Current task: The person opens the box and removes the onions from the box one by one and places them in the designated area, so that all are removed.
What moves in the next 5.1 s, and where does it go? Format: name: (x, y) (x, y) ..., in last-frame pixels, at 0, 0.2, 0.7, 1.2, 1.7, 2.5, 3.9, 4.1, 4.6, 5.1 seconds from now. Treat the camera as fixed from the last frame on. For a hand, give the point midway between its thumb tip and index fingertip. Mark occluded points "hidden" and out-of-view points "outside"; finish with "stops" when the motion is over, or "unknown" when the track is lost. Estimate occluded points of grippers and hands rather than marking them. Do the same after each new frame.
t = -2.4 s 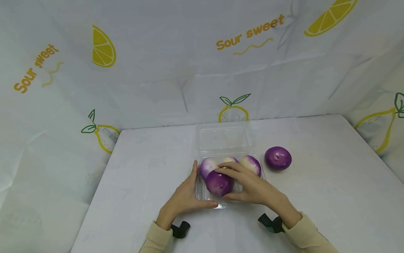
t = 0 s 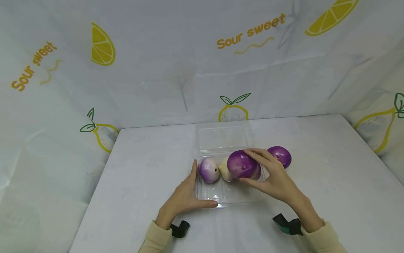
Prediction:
purple and white onion: (242, 164) (248, 162) (267, 156) (286, 152) (303, 150) (307, 153) (303, 158) stops
right hand: (248, 167) (255, 165) (274, 160) (294, 156) (310, 153) (314, 156) (308, 159) (308, 159) (308, 159) (312, 157)

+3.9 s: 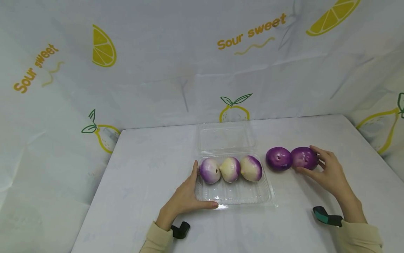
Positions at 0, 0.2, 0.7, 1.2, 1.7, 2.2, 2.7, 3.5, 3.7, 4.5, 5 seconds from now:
right hand: (310, 159) (309, 159) (310, 159) (314, 158) (311, 154) (298, 154) (279, 159) (257, 171) (256, 173) stops

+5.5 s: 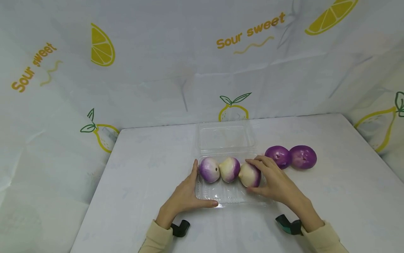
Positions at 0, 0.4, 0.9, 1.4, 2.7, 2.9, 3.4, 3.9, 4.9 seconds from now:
purple and white onion: (250, 175) (249, 180) (249, 183) (248, 184) (247, 184) (247, 183) (248, 179) (251, 174) (279, 161)
right hand: (253, 177) (251, 182) (248, 186) (246, 186) (246, 186) (247, 185) (249, 181) (253, 176) (281, 164)

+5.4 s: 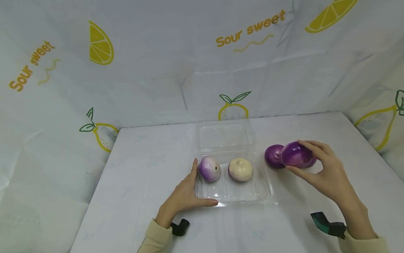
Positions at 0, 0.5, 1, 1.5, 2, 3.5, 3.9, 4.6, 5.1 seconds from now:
purple and white onion: (297, 155) (317, 152) (333, 150) (334, 152) (330, 157) stops
right hand: (299, 158) (320, 154) (337, 149) (337, 151) (333, 155) stops

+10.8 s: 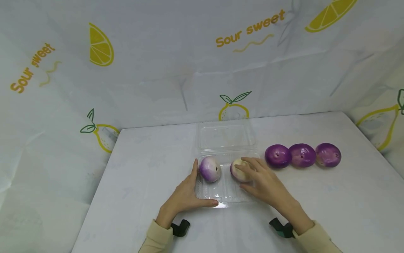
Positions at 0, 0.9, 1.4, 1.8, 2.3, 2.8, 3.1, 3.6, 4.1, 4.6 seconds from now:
purple and white onion: (242, 170) (236, 177) (231, 181) (232, 179) (232, 176) (234, 174) stops
right hand: (244, 177) (238, 178) (233, 183) (235, 177) (238, 173) (236, 177) stops

